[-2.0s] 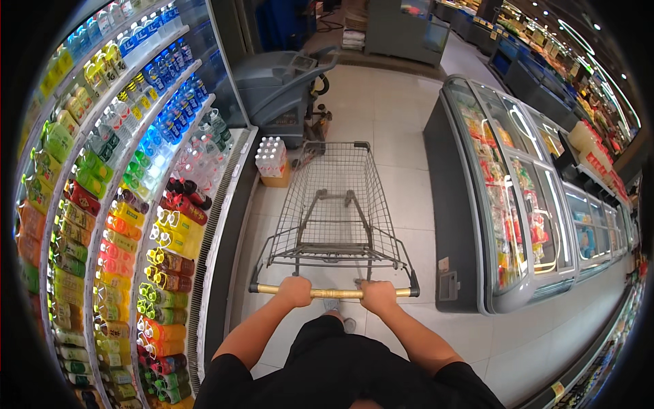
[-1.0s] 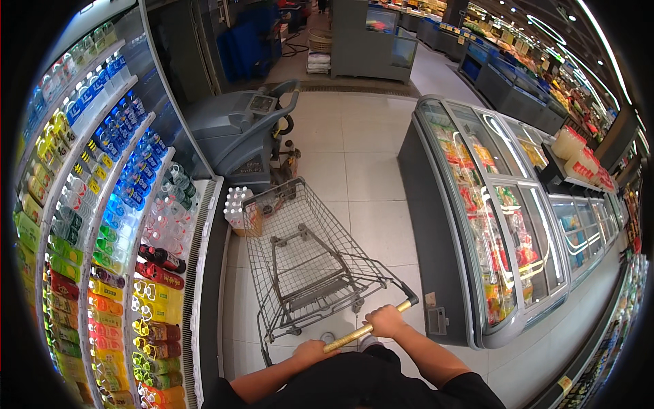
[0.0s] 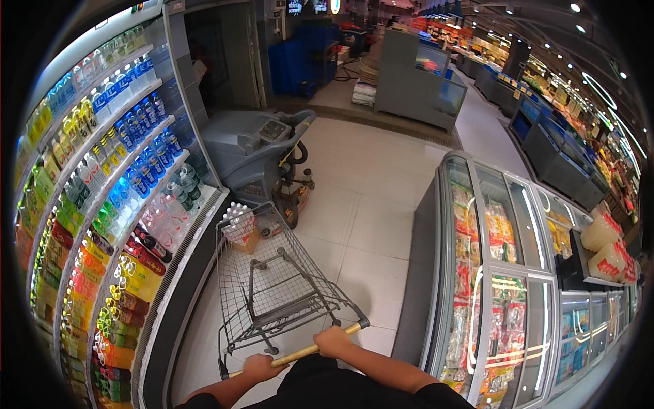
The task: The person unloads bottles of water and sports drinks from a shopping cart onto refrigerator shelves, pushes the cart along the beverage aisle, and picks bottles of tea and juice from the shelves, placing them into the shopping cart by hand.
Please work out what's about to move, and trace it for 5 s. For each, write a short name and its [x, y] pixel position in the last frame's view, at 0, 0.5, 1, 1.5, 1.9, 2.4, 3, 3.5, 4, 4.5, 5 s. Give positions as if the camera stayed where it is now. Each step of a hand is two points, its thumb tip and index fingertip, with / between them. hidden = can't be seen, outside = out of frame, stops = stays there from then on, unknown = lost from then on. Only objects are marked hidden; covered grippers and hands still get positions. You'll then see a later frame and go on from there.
wire shopping cart with yellow handle: [274, 285] [275, 276] [272, 262] [274, 256] [284, 250] [289, 237] [282, 231] [274, 230] [272, 227] [265, 230] [245, 244]
left hand: [288, 368]/[269, 369] [309, 353]/[291, 361] [330, 327]/[319, 338] [339, 310]/[334, 318] [357, 291]/[352, 299] [365, 266]/[362, 275] [360, 239]/[359, 249] [354, 222]/[353, 231] [340, 216]/[344, 219] [331, 216]/[335, 220] [302, 227]/[311, 232]
right hand: [321, 349]/[321, 344] [335, 324]/[334, 319] [344, 288]/[341, 286] [347, 265]/[344, 264] [352, 244]/[350, 243] [351, 228]/[349, 226] [339, 203]/[336, 203] [329, 196]/[326, 196] [315, 192]/[313, 191] [306, 196]/[303, 194] [279, 205]/[277, 206]

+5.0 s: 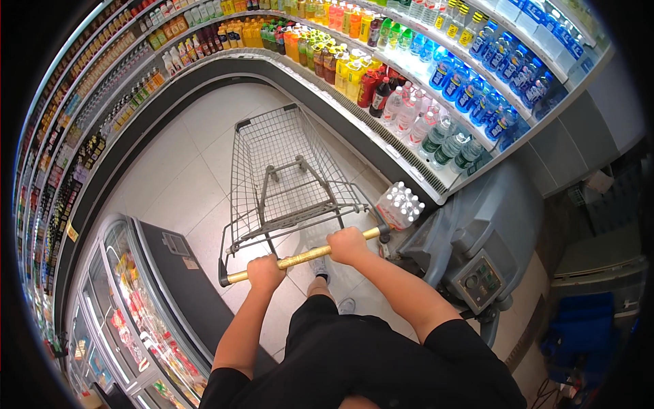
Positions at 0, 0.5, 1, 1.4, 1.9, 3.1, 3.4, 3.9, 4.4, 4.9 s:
wire shopping cart with yellow handle: [288, 184] [282, 148] [278, 127] [278, 113] [279, 103] [274, 85] [271, 84] [269, 80] [272, 79] [274, 77]
left hand: [285, 261]/[273, 267] [288, 214]/[278, 216] [283, 188]/[278, 186] [284, 161]/[278, 163] [284, 140]/[282, 143] [278, 120]/[273, 120] [278, 118]/[272, 119] [306, 99]/[298, 103] stops
right hand: [334, 249]/[336, 246] [333, 195]/[334, 191] [329, 164]/[331, 162] [327, 141]/[328, 139] [326, 122]/[327, 122] [316, 101]/[318, 100] [313, 99]/[314, 98] [309, 99]/[312, 97] [311, 97]/[313, 94] [313, 88]/[312, 83]

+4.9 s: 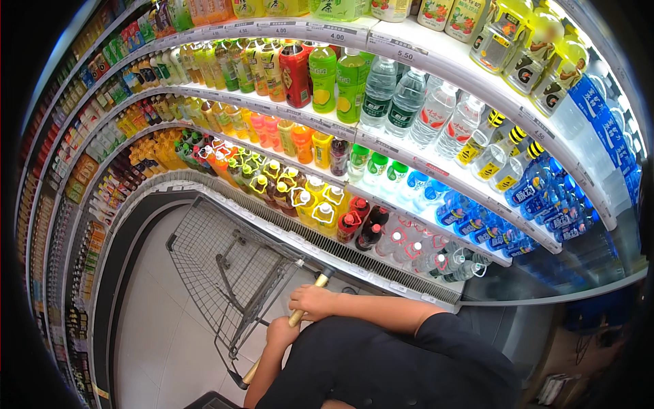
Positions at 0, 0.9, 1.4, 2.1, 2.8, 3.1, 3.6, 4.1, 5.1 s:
small clear bottle with green cap: [394, 174] [393, 177] [396, 181] [359, 244] [309, 256] [328, 246] [402, 184] [395, 179] [396, 176]
left hand: [299, 321]/[292, 327] [328, 274]/[318, 272] [316, 277]/[309, 272] [348, 272]/[337, 233] [319, 270]/[305, 240] [331, 273]/[315, 240] [317, 279]/[315, 265] [299, 296]/[300, 289] [277, 310]/[265, 297]
right hand: [302, 317]/[297, 309] [386, 172]/[401, 168] [387, 180]/[405, 173] [359, 251]/[360, 236] [318, 251]/[313, 219] [332, 262]/[328, 230] [394, 190]/[409, 170] [387, 183]/[399, 169] [397, 183]/[409, 166]

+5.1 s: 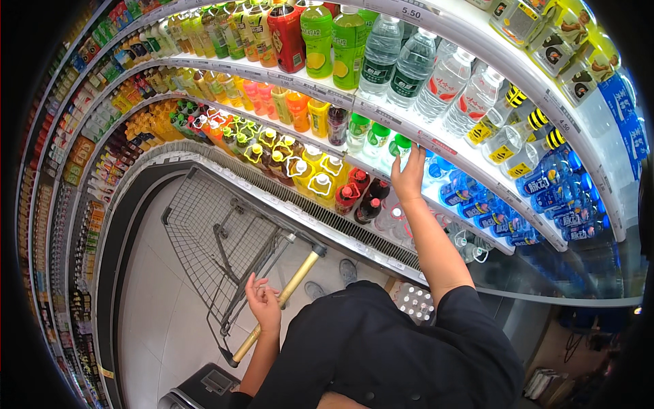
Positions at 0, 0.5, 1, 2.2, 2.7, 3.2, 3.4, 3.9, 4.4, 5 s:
large dark tea bottle with red cap and red-and-white label: [368, 210] [368, 210] [366, 206] [243, 297] [197, 277] [197, 280] [199, 278] [202, 283] [212, 285] [222, 283]
left hand: [268, 288]/[256, 274] [278, 287]/[274, 283] [274, 286]/[273, 285] [312, 276]/[292, 220] [215, 259]/[222, 232] [218, 271]/[216, 243] [216, 269]/[212, 241] [227, 277]/[214, 244] [259, 280]/[223, 244] [261, 279]/[228, 252]
right hand: [399, 157]/[414, 139] [381, 205]/[383, 197] [369, 212]/[373, 201] [269, 177]/[263, 108] [241, 268]/[238, 216] [242, 276]/[239, 226] [247, 270]/[242, 224] [252, 270]/[247, 227] [260, 268]/[254, 230] [264, 271]/[268, 223]

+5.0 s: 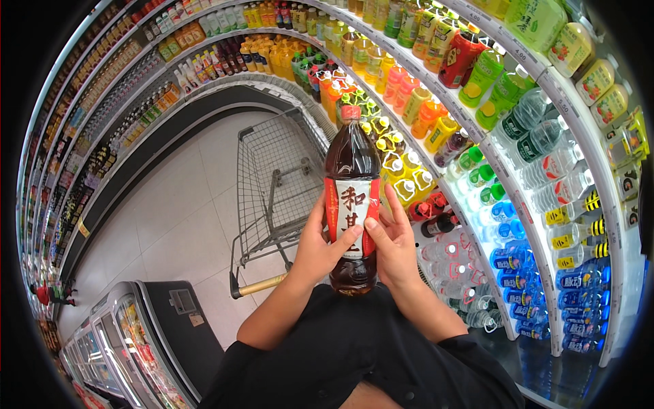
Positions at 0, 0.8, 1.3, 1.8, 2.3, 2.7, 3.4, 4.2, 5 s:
large dark tea bottle with red cap and red-and-white label: [353, 204] [336, 206] [333, 208] [339, 204] [334, 203] [334, 200] [320, 205] [317, 210] [321, 204]
left hand: [358, 227]/[334, 189] [308, 212]/[327, 194] [311, 213]/[316, 187] [321, 214]/[313, 183] [318, 215]/[308, 184] [336, 225]/[308, 183] [308, 217]/[321, 193] [306, 221]/[301, 187] [325, 223]/[299, 184]
right hand: [369, 221]/[386, 187] [358, 227]/[361, 189] [354, 228]/[359, 190] unknown

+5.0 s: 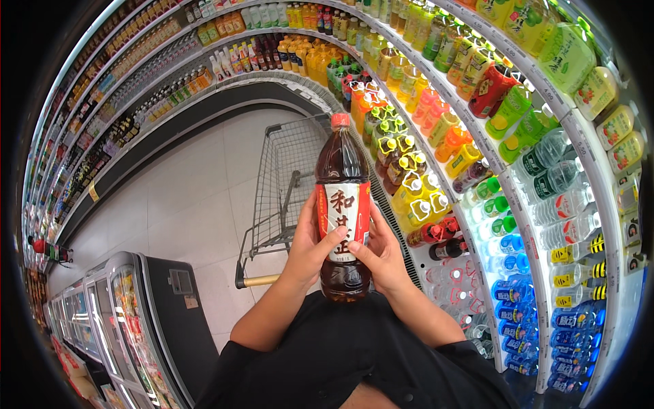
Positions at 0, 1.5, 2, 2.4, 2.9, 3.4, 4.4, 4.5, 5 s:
large dark tea bottle with red cap and red-and-white label: [343, 211] [342, 208] [335, 217] [314, 233] [278, 188] [265, 192] [281, 210] stops
left hand: [345, 229]/[324, 188] [330, 217]/[335, 193] [313, 227]/[332, 201] [302, 240]/[310, 218] [287, 204]/[258, 172] [284, 209]/[267, 183] [298, 254]/[296, 246] [298, 254]/[296, 245] [298, 262]/[293, 245]
right hand: [349, 245]/[367, 200] [356, 231]/[366, 194] [348, 240]/[354, 199] [336, 248]/[328, 210] [277, 164]/[281, 124] [271, 194]/[271, 180] [286, 216]/[289, 206] [288, 217]/[290, 205] [307, 227]/[308, 215]

